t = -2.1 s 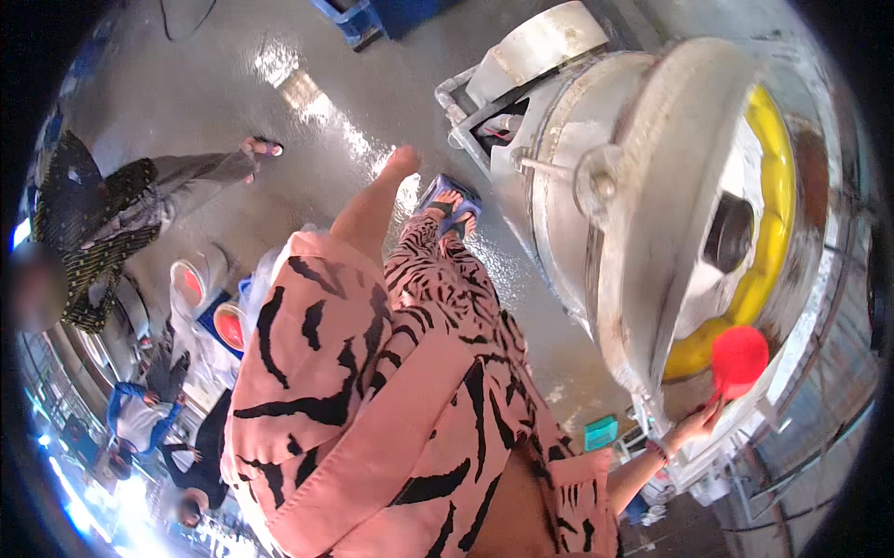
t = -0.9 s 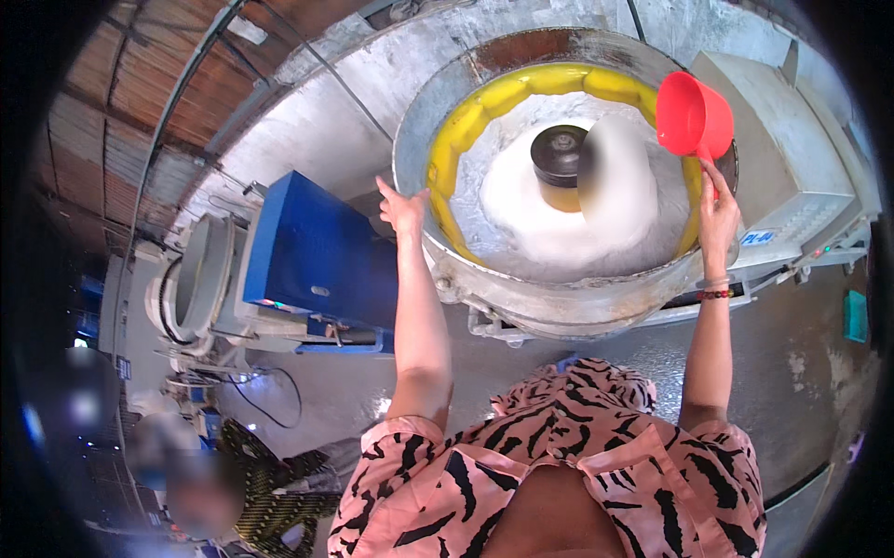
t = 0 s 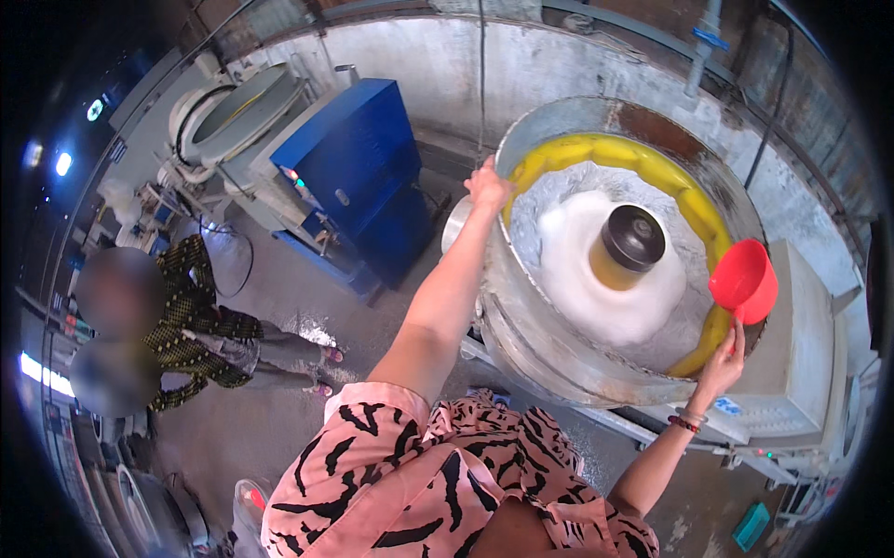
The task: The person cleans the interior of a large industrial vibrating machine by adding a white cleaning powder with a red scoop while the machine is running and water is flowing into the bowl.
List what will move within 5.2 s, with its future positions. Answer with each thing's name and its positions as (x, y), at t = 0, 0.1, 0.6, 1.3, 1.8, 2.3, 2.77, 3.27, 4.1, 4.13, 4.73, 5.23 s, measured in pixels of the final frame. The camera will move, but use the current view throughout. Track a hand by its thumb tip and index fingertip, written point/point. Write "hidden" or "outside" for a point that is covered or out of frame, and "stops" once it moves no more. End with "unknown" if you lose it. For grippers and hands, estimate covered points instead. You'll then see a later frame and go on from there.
red plastic scoop: (743, 282) (743, 282) (742, 282) (746, 285) (741, 285) (738, 282) (711, 304) (734, 288) (736, 290) (736, 289) (734, 288) (724, 271)
left hand: (514, 186)/(493, 157) (510, 187)/(489, 158) (509, 190)/(489, 156) (512, 188)/(494, 158) (511, 185)/(493, 158) (503, 180)/(493, 174) (497, 173)/(486, 166) (475, 175)/(472, 167) (475, 176)/(471, 173) (475, 176)/(471, 172) (473, 174)/(469, 168) (471, 177)/(466, 178)
right hand: (733, 330)/(737, 320) (734, 329)/(737, 319) (733, 327)/(736, 317) (738, 327)/(743, 317) (731, 327)/(735, 318) (730, 322)/(734, 313) (724, 325)/(728, 319) (707, 318)/(709, 310) (710, 319)/(711, 312) (709, 319)/(711, 312) (706, 317)/(711, 308) (699, 310)/(701, 307)

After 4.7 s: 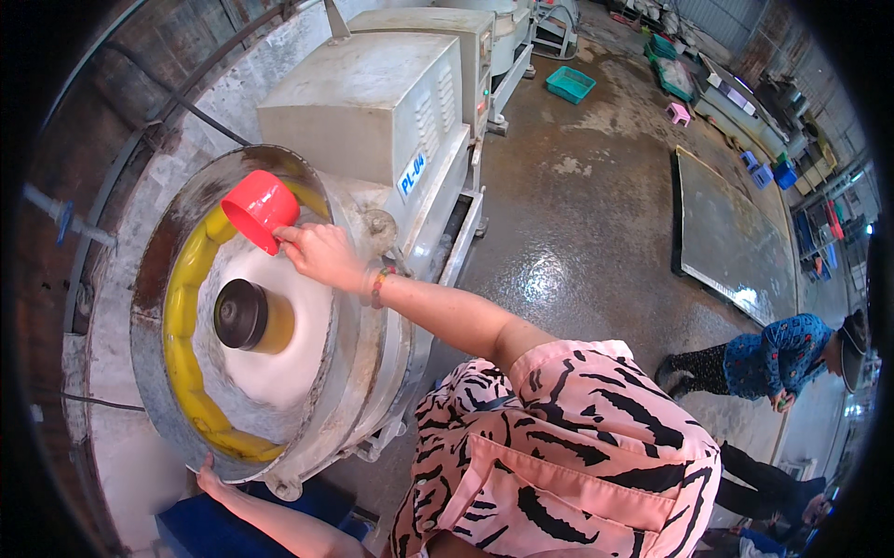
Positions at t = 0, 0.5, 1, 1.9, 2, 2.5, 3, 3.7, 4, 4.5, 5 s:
right hand: (290, 245)/(284, 236) (289, 248)/(289, 241) (291, 223)/(287, 210) (295, 221)/(295, 197) (295, 222)/(296, 200) (294, 224)/(295, 203) (294, 225)/(290, 218) stops

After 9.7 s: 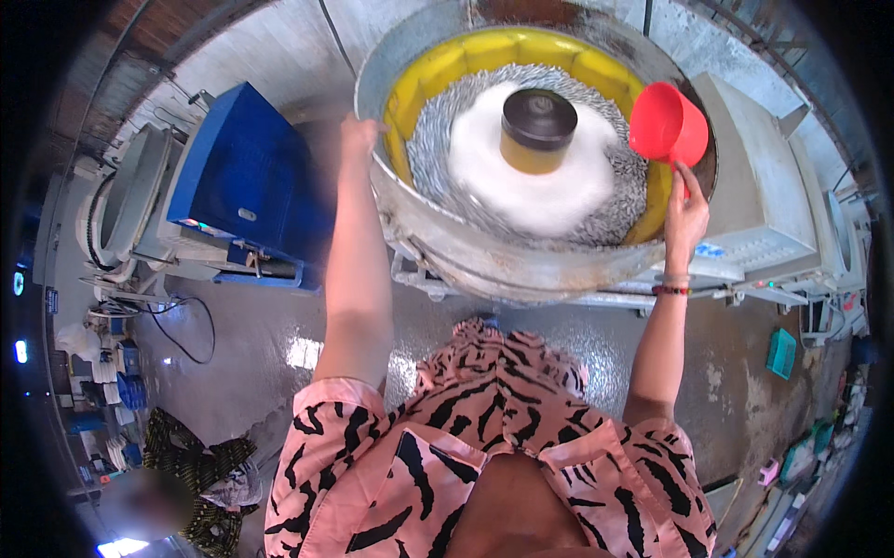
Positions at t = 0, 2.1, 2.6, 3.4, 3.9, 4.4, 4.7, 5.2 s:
red plastic scoop: (668, 126) (685, 151) (627, 122) (664, 158) (661, 156) (617, 78) (556, 29) (563, 40)
right hand: (680, 173)/(680, 164) (657, 178)/(657, 178) (621, 184)/(621, 181) (664, 211)/(668, 203) (664, 210)/(669, 201) (671, 119)/(660, 122) (596, 37)/(591, 41) (598, 51)/(592, 53)

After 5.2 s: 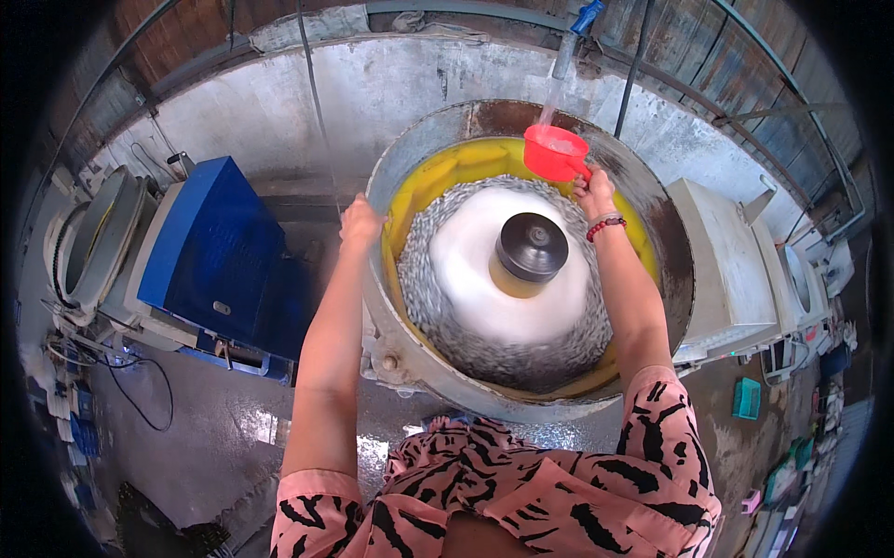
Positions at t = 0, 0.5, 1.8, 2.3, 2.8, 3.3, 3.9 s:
red plastic scoop: (556, 153) (560, 162) (561, 148) (560, 144) (553, 151) (563, 140) (565, 133)
right hand: (589, 164)/(583, 168) (595, 171)/(589, 174) (603, 163)/(597, 168) (579, 166)/(582, 150) (589, 157)/(584, 163) (600, 153)/(595, 160) (585, 159)/(589, 148)

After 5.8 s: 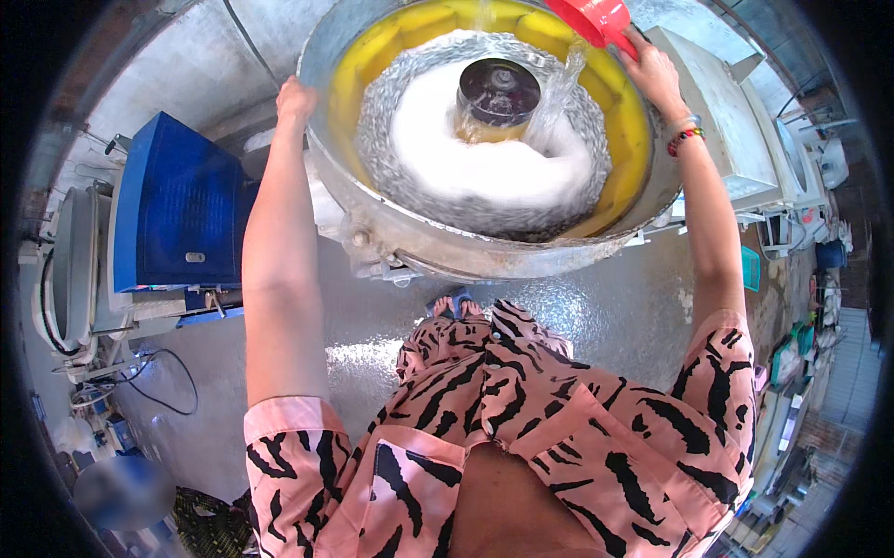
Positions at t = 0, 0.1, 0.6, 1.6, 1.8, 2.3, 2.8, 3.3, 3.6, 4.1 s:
red plastic scoop: (591, 17) (580, 16) (507, 2) (488, 7) (501, 9) (488, 13) (501, 2) (578, 40) (582, 45) (537, 17)
right hand: (623, 53)/(625, 39) (606, 41)/(606, 42) (537, 7)/(541, 12) (520, 23)/(515, 6) (521, 16)/(527, 13) (521, 13)/(524, 22) (537, 13)/(539, 24) (610, 54)/(608, 53) (617, 67)/(616, 56) (555, 37)/(552, 39)

